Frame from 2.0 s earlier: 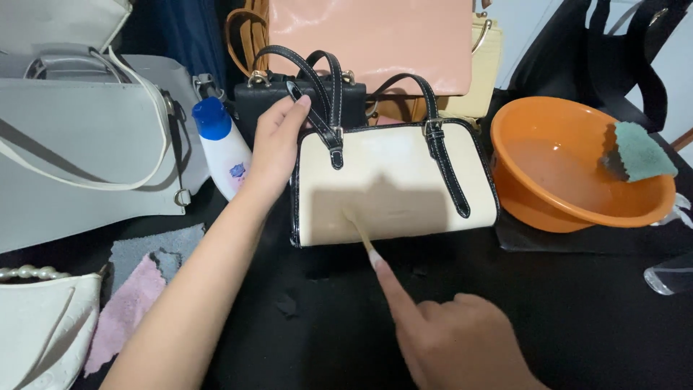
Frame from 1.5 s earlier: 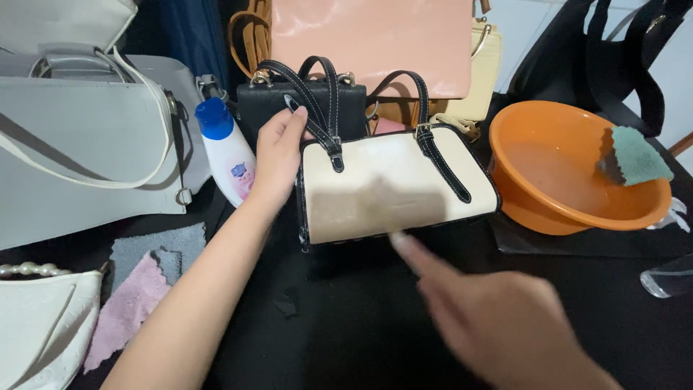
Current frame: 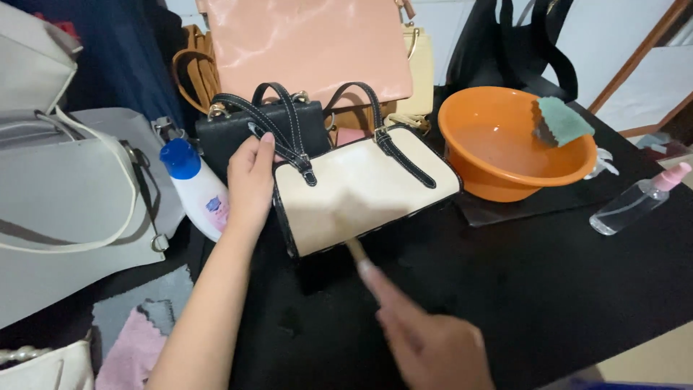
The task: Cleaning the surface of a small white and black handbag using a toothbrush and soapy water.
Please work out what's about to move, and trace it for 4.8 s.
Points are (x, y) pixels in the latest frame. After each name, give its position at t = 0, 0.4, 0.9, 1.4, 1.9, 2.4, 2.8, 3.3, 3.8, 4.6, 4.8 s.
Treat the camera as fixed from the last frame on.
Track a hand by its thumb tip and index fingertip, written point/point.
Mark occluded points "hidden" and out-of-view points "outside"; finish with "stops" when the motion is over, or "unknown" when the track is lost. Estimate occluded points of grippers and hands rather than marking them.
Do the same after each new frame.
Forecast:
white and beige toothbrush: (366, 269) (350, 274) (374, 268) (349, 293) (370, 280) (397, 270) (413, 269) (455, 251) (398, 279) (434, 258) (397, 279)
right hand: (384, 315)/(374, 260) (362, 324)/(359, 269) (393, 315)/(386, 264) (363, 336)/(354, 290) (393, 332)/(380, 285) (420, 317)/(411, 275) (434, 316)/(424, 272) (467, 300)/(464, 259) (420, 328)/(409, 284) (452, 309)/(448, 267) (414, 329)/(405, 280)

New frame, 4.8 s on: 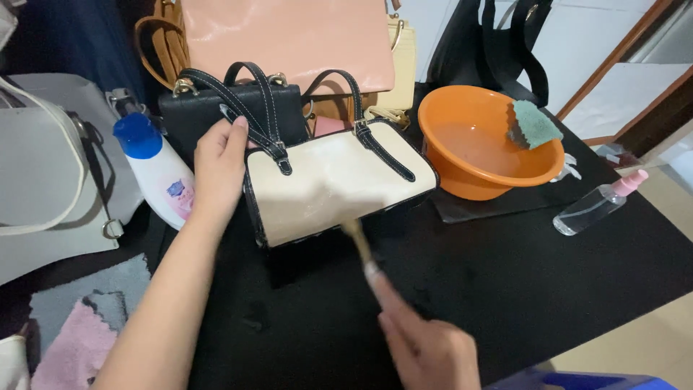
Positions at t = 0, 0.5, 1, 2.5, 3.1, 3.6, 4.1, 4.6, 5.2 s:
white and beige toothbrush: (371, 270) (422, 235) (371, 267) (398, 250) (409, 242) (379, 260) (399, 239) (423, 213) (438, 224)
right hand: (387, 320)/(379, 271) (435, 283)/(434, 242) (391, 311)/(380, 269) (419, 300)/(412, 260) (425, 292)/(421, 252) (396, 315)/(387, 262) (411, 293)/(409, 247) (434, 258)/(431, 219) (449, 271)/(449, 232)

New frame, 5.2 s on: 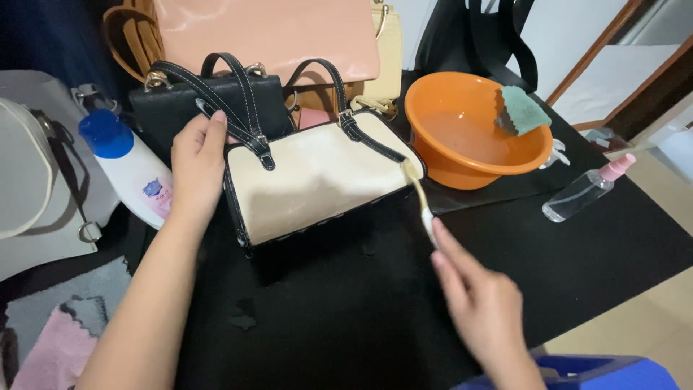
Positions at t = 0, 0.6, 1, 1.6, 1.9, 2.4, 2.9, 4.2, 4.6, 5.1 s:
white and beige toothbrush: (427, 216) (435, 226) (420, 235) (439, 222) (440, 222) (432, 213) (435, 212) (440, 215) (419, 226) (409, 235)
right hand: (439, 263)/(438, 224) (447, 276)/(445, 237) (436, 284)/(432, 243) (450, 269)/(447, 229) (449, 271)/(447, 229) (443, 261)/(437, 215) (445, 259)/(441, 215) (446, 266)/(440, 225) (433, 274)/(425, 231) (423, 284)/(416, 238)

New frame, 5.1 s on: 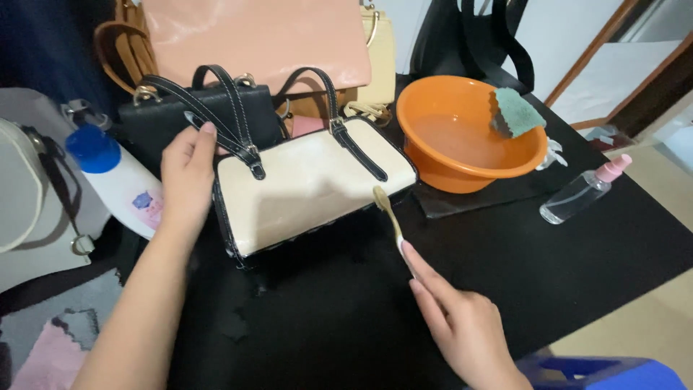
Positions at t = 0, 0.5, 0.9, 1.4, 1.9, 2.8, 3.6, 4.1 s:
white and beige toothbrush: (401, 242) (412, 235) (432, 226) (385, 246) (400, 220) (406, 219) (423, 224) (430, 215)
right hand: (416, 292)/(408, 245) (427, 285)/(417, 241) (445, 270)/(441, 227) (379, 301)/(394, 243) (383, 266)/(406, 214) (413, 273)/(414, 215) (443, 267)/(430, 225) (456, 253)/(440, 213)

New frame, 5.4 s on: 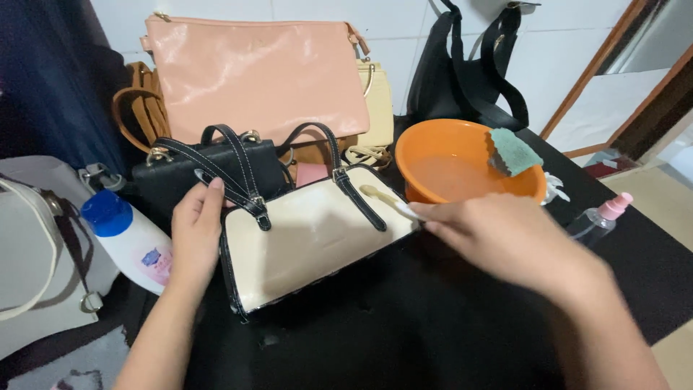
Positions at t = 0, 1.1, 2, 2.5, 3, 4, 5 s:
white and beige toothbrush: (403, 207) (404, 161) (409, 149) (409, 153) (401, 139) (415, 142) (418, 153)
right hand: (432, 229)/(410, 215) (429, 162)/(417, 158) (430, 115)/(427, 119) (431, 113)/(430, 116) (428, 106)/(427, 109) (441, 97)/(446, 106) (439, 92)/(445, 110)

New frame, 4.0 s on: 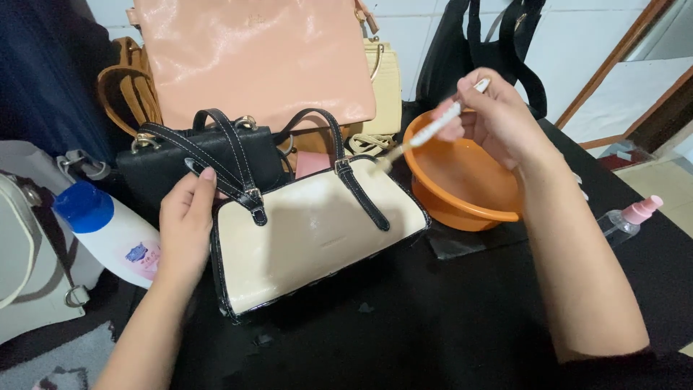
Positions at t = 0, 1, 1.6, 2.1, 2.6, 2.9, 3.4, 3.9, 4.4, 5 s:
white and beige toothbrush: (426, 133) (428, 146) (446, 149) (432, 132) (431, 129) (428, 140) (419, 129) (419, 131) (436, 152) (415, 144)
right hand: (457, 84)/(462, 94) (455, 78)/(462, 98) (465, 75)/(471, 98) (470, 70)/(475, 93) (473, 71)/(473, 95) (459, 78)/(461, 98) (455, 77)/(457, 97) (461, 74)/(457, 101) (465, 71)/(453, 95) (432, 114)/(423, 129)

